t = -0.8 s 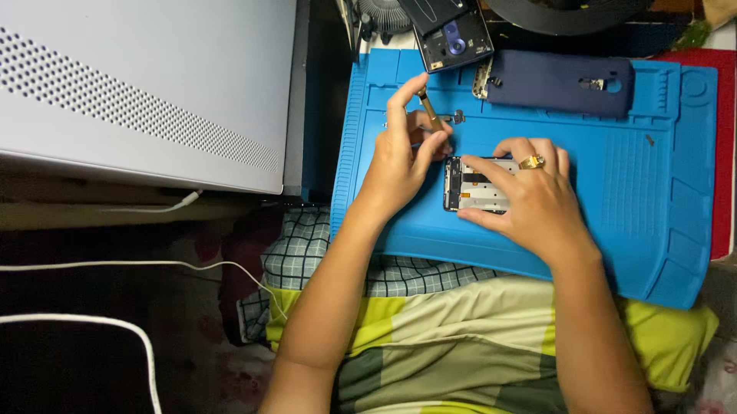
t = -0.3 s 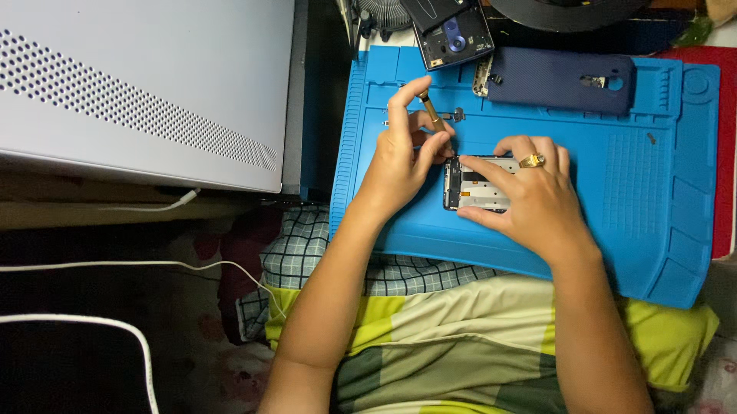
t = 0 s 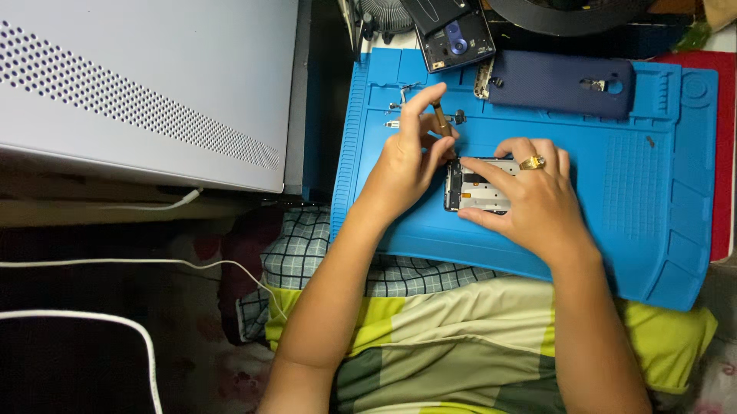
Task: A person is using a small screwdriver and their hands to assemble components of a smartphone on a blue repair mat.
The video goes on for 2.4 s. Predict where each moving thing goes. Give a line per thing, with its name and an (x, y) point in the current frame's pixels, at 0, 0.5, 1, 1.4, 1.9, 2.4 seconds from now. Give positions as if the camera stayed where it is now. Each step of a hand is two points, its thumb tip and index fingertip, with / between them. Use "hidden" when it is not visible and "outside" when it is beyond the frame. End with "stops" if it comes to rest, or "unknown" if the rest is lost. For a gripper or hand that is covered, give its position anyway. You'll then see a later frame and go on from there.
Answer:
small brass-colored screwdriver: (444, 127) (459, 133) stops
left hand: (448, 142)/(441, 90) (453, 151)/(467, 107) (452, 147)/(469, 106) stops

